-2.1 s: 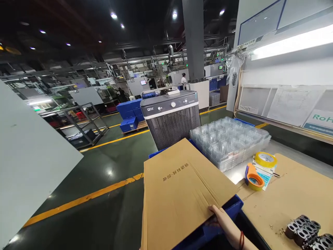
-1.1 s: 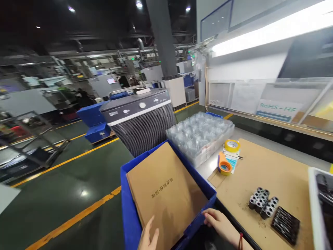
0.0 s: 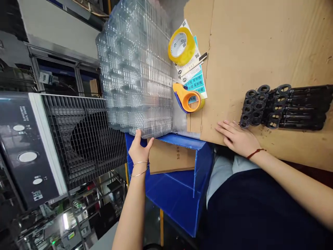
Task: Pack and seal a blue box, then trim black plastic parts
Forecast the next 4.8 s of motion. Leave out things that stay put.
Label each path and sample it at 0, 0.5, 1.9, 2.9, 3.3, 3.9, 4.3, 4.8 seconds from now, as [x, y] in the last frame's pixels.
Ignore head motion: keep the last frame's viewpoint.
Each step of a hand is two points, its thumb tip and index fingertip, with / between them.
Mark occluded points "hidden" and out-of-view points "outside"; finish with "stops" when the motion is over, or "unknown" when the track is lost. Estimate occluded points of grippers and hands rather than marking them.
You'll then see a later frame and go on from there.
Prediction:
stack of clear plastic trays: [135, 69] [135, 69] [140, 70] [141, 68] [140, 69] [135, 70] [126, 83] [126, 89]
left hand: [151, 138]/[140, 129] [153, 137]/[139, 128] [156, 138]/[138, 129] [156, 138]/[139, 129] [159, 137]/[140, 129] [159, 136]/[139, 127] [160, 134]/[146, 121] [157, 134]/[149, 120]
right hand: [225, 136]/[216, 128] [224, 135]/[216, 129] [223, 135]/[216, 128] [223, 135]/[215, 128] [222, 136]/[215, 128] [223, 136]/[215, 128] [226, 135]/[216, 129] [180, 134]/[178, 134]

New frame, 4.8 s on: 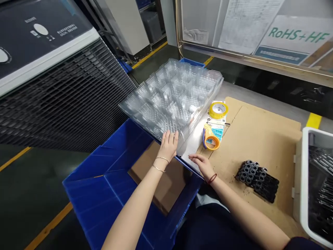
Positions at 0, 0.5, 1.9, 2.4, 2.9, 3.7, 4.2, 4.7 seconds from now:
left hand: [172, 147]/[177, 133] [173, 146]/[176, 133] [172, 146]/[173, 132] [169, 147]/[176, 136] [168, 148]/[174, 137] [173, 152]/[158, 146] [174, 149]/[164, 144] [173, 147]/[166, 144]
right hand: [193, 159]/[188, 158] [180, 154]/[177, 150] [172, 146]/[174, 150] [174, 147]/[173, 150] [174, 145]/[174, 148] [172, 137]/[173, 146] [170, 136]/[173, 146] unknown

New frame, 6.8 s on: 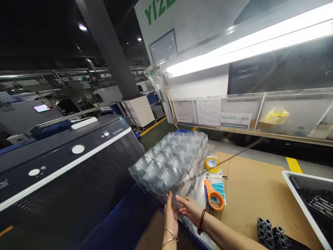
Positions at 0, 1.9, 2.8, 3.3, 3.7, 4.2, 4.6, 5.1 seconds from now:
stack of clear plastic trays: [171, 165] [184, 170] [178, 167] [192, 162] stops
bunch of black plastic ring parts: [271, 235] [271, 235] [271, 235] [275, 229] [269, 221] [247, 202] [256, 213] [257, 217]
flat row of black plastic parts: [296, 245] [296, 245] [296, 245] [296, 245] [296, 245] outside [274, 226] [286, 232]
left hand: [171, 191]/[175, 192] [192, 215]/[192, 217] [187, 206]/[184, 211] [289, 247]/[259, 217] [272, 229]/[255, 203] [251, 212]/[239, 192] [263, 224]/[249, 202] outside
right hand: [174, 195]/[179, 202] [204, 176]/[205, 178] outside outside outside outside [269, 235]/[276, 222] outside

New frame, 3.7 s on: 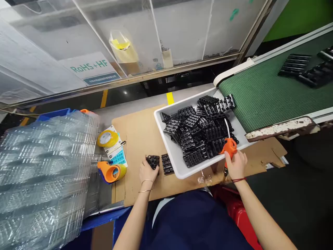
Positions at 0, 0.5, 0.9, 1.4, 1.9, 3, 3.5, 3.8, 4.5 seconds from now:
bunch of black plastic ring parts: [152, 162] [139, 159] [144, 163] [143, 168] stops
flat row of black plastic parts: [167, 164] [167, 165] [158, 160] stops
orange air blow gun: [229, 147] [202, 165] stops
small trimming knife: hidden hidden hidden hidden hidden [160, 206] [162, 203] [165, 200] [136, 215]
left hand: [154, 165]/[143, 156] [143, 164]/[134, 154] [149, 167]/[141, 157] [142, 207]/[146, 201] [155, 216]/[158, 212] [162, 220]/[162, 211] [144, 227]/[153, 213] [139, 232]/[148, 212] [141, 212]/[141, 209]
right hand: [227, 155]/[230, 151] [164, 178]/[170, 165] [155, 169]/[159, 156] [167, 181]/[167, 173] [164, 205]/[165, 204] [155, 219]/[171, 219] [157, 212]/[170, 215] [161, 207]/[167, 212] [135, 226]/[145, 222]

